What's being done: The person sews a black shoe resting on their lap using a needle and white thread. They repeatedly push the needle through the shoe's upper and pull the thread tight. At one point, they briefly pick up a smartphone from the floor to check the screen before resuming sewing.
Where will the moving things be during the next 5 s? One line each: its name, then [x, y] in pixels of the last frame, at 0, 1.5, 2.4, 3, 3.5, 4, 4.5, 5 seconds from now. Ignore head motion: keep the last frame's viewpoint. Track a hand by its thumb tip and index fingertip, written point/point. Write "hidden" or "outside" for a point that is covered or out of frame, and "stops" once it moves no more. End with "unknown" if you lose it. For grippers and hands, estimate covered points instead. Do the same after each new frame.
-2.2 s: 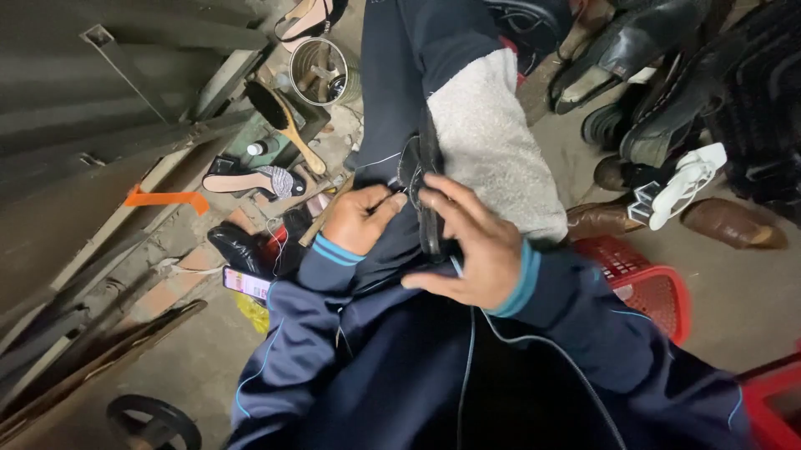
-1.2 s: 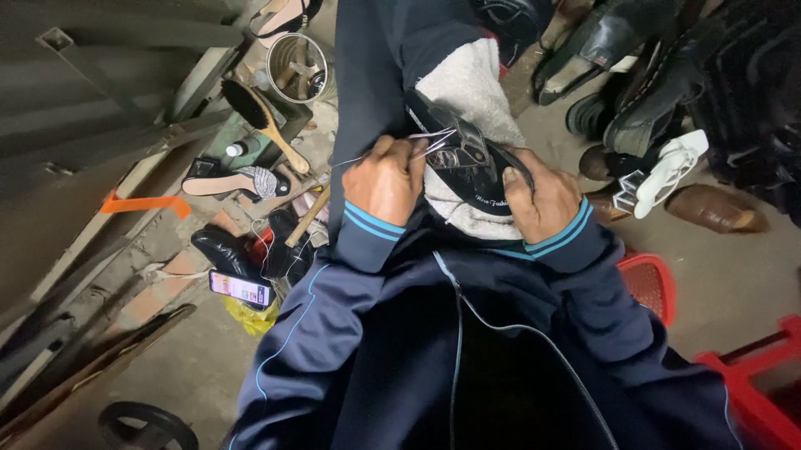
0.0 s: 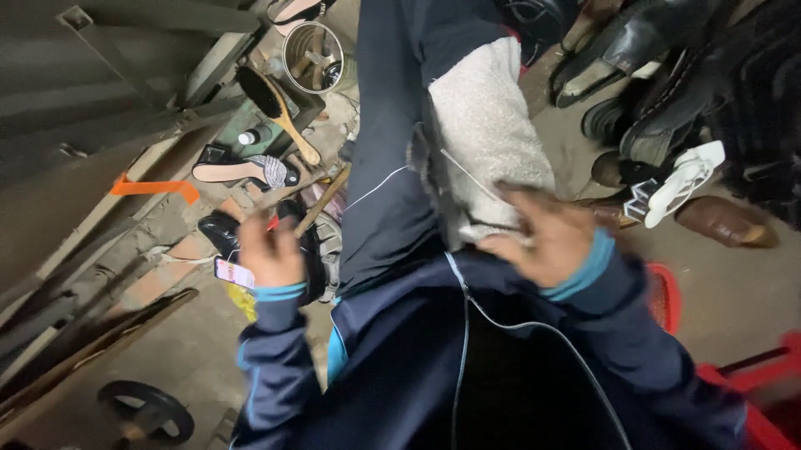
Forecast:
black sandal: [429, 172] [490, 152] [498, 149] [495, 153] [498, 150] [497, 151] [489, 156] [446, 168]
sewing awl needle: hidden [471, 165] [457, 144] [490, 140] [493, 141] [490, 143] [456, 158] [424, 172]
white thread: [378, 188] [375, 191] [366, 183] [409, 166] [409, 166] [409, 166] [409, 166] [425, 162]
left hand: [283, 220]/[269, 212] [472, 168]/[485, 143] [438, 176]/[450, 148] [481, 173]/[503, 152] [476, 174]/[503, 156] [474, 175]/[504, 154] [433, 185]/[465, 164] [403, 179]/[426, 175]
right hand: [479, 243]/[495, 185] [529, 203]/[545, 202] [557, 164]/[547, 160] [559, 166]/[546, 158] [557, 165]/[544, 158] [560, 166]/[547, 161] [505, 203]/[522, 159] [448, 221]/[466, 178]

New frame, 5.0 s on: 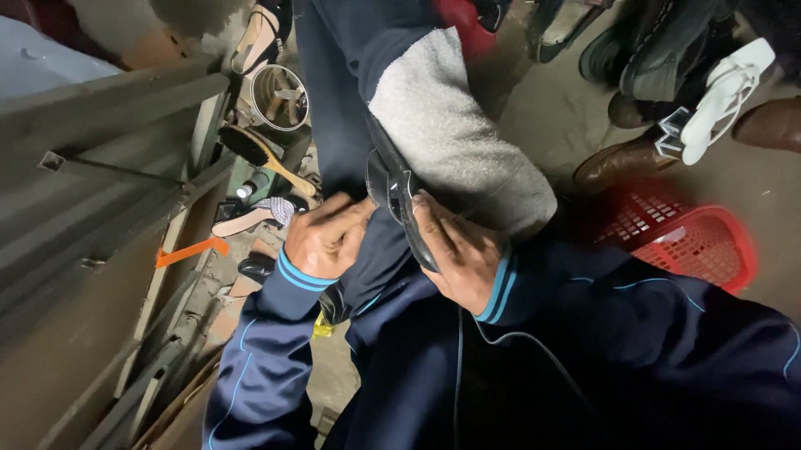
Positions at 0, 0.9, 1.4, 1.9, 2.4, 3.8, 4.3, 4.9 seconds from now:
black sandal: [398, 190] [402, 197] [401, 196] [402, 197] [398, 199] [429, 174] [437, 169] [436, 170]
sewing awl needle: [378, 200] [387, 187] [386, 188] [386, 192] [382, 195] [408, 184] [409, 161] [401, 156]
white thread: [372, 193] [402, 175] [402, 179] [388, 191] [406, 188] [364, 193] [403, 144] [410, 152]
left hand: [358, 213]/[380, 202] [376, 202]/[376, 211] [377, 200]/[372, 216] [375, 205]/[379, 205] [389, 214]/[382, 208] [402, 207]/[400, 225] [415, 157]/[413, 149] [413, 163]/[400, 170]
right hand: [413, 242]/[412, 201] [421, 177]/[414, 157] [413, 185]/[414, 182] [432, 226]/[430, 242] [424, 199]/[398, 171] [469, 180]/[456, 156] [477, 170]/[496, 191] [478, 168]/[500, 194]

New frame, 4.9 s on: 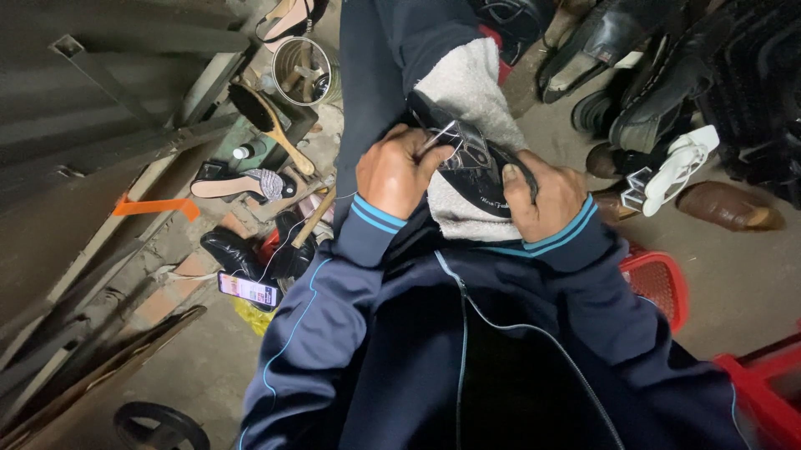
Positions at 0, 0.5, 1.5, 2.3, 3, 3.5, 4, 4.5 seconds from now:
black sandal: [471, 155] [467, 154] [436, 147] [416, 158] [429, 156] [463, 144] [472, 131] [463, 137]
sewing awl needle: [434, 139] [414, 149] [216, 251] [315, 199] [400, 173] [442, 165] [433, 136] [476, 134]
white thread: [443, 138] [430, 129] [319, 198] [366, 184] [454, 166] [363, 181] [368, 149] [368, 149]
left hand: [446, 147]/[429, 153] [434, 151]/[435, 152] [205, 248]/[196, 233] [325, 197]/[318, 181] [406, 169]/[417, 157] [454, 157]/[465, 144] [413, 168]/[422, 144] [468, 175]/[493, 150]
right hand: [512, 158]/[523, 189] [504, 162]/[515, 192] [446, 187]/[471, 188] [456, 155]/[455, 121] [445, 234]/[462, 178] [469, 209]/[494, 171] [537, 152]/[535, 133] [581, 155]/[567, 136]

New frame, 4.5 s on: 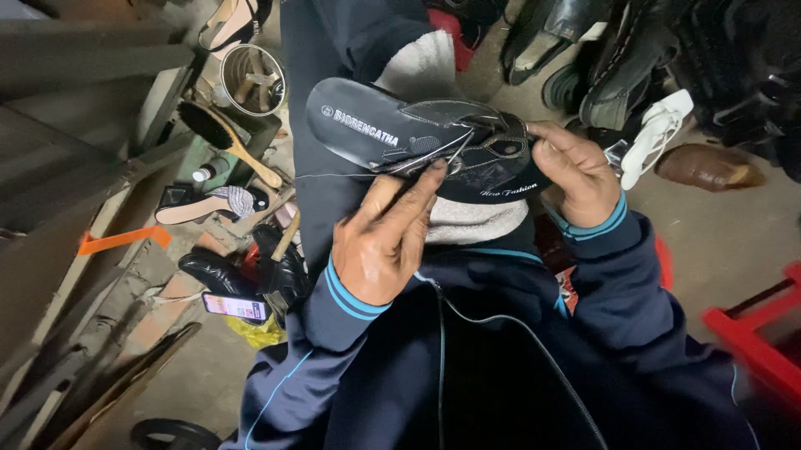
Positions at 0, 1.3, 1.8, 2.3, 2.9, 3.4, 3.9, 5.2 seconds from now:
black sandal: [425, 141] [387, 164] [387, 159] [377, 181] [378, 182] [375, 188] [370, 193] [420, 159]
sewing awl needle: [425, 156] [369, 190] [368, 184] [361, 183] [366, 189] [363, 193] [312, 230] [398, 166]
white thread: [338, 175] [338, 175] [338, 175] [416, 170] [387, 180] [387, 185] [344, 202] [328, 167]
left hand: [423, 199]/[445, 172] [349, 211]/[373, 188] [349, 199]/[375, 182] [342, 199]/[356, 193] [365, 201]/[357, 200] [369, 203]/[339, 211] [326, 214]/[318, 246] [404, 164]/[413, 155]
right hand: [547, 150]/[532, 130] [409, 210]/[415, 175] [395, 211]/[403, 179] [478, 155]/[473, 154] [423, 220]/[410, 222] [405, 193]/[384, 164] [417, 219]/[395, 231] [451, 175]/[455, 186]

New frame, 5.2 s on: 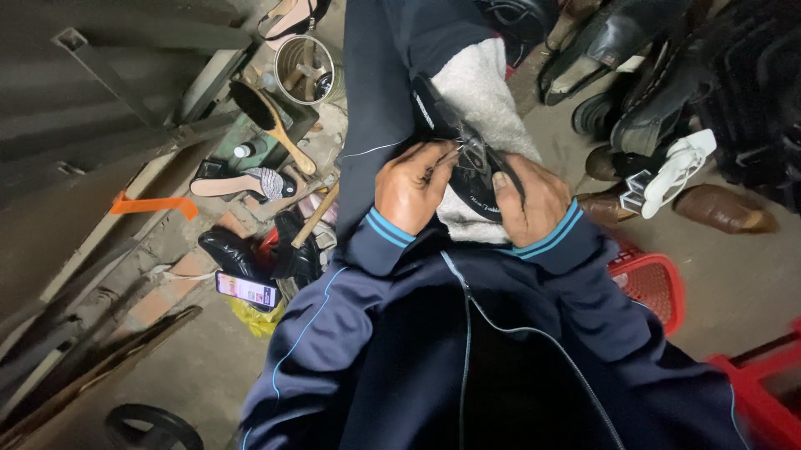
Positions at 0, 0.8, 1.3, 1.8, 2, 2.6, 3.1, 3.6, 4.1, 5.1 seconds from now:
black sandal: [466, 150] [467, 151] [458, 155] [440, 163] [436, 167] [438, 167] [455, 161] [463, 152] stops
sewing awl needle: [443, 155] [455, 139] [325, 228] [265, 246] [246, 252] [398, 196] [415, 186] [493, 162] [431, 137] [441, 157]
white thread: [373, 150] [450, 144] [380, 196] [328, 222] [379, 193] [457, 175] [353, 203] [361, 185] [485, 177] [485, 177]
left hand: [449, 154]/[459, 145] [454, 146]/[451, 138] [319, 253]/[330, 239] [131, 347]/[139, 355] [265, 240]/[251, 233] [409, 191]/[419, 180] [423, 179]/[435, 171] [473, 159]/[480, 143] [415, 176]/[420, 153] [437, 205]/[465, 174]
right hand: [496, 166]/[496, 180] [501, 167]/[506, 190] [483, 181]/[492, 189] [434, 234]/[473, 193] [549, 169]/[552, 197] [444, 256]/[470, 173] [464, 229]/[484, 186] [500, 193]/[492, 153] [502, 206]/[468, 181] [504, 196]/[474, 182]

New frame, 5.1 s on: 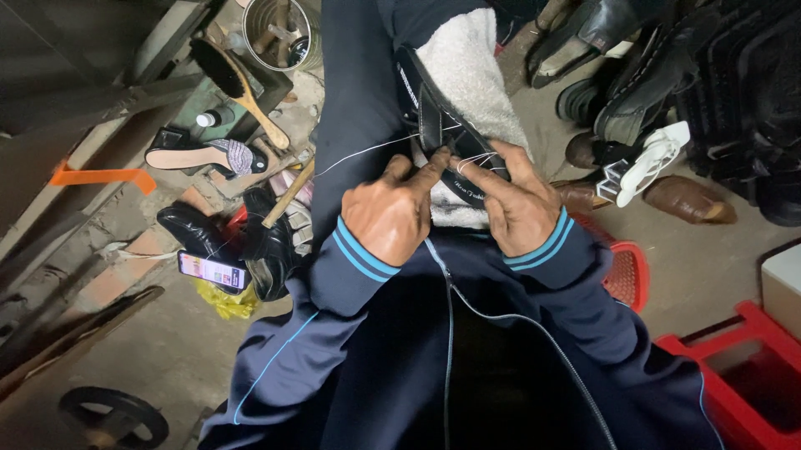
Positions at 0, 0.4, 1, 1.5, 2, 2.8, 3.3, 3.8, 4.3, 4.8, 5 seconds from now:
black sandal: [448, 131] [447, 132] [422, 146] [420, 137] [400, 143] [403, 148] [419, 141] [398, 164] stops
sewing awl needle: [428, 136] [432, 136] [409, 152] [395, 152] [383, 152] [395, 144] [407, 133] [367, 158] [380, 176] hidden hidden
white thread: [473, 160] [473, 161] [449, 163] [446, 159] [411, 141] [418, 136] [418, 150] [430, 140] [329, 157] [356, 130] [379, 105]
left hand: [422, 188]/[453, 156] [416, 189]/[449, 159] [381, 188]/[411, 166] [396, 160]/[431, 148] [360, 165]/[370, 145] [393, 155]/[374, 139] [413, 143]/[391, 117] [376, 177]/[332, 136] [378, 186]/[365, 158] [215, 241]/[222, 233] [233, 249]/[208, 277]
right hand: [492, 182]/[461, 165] [488, 185]/[457, 168] [442, 200]/[449, 169] [430, 199]/[442, 157] [583, 104]/[614, 90] [436, 141]/[428, 134] [434, 156]/[419, 122] [444, 141]/[435, 107] [473, 170]/[470, 163] [461, 197]/[466, 188] [488, 190]/[492, 181]

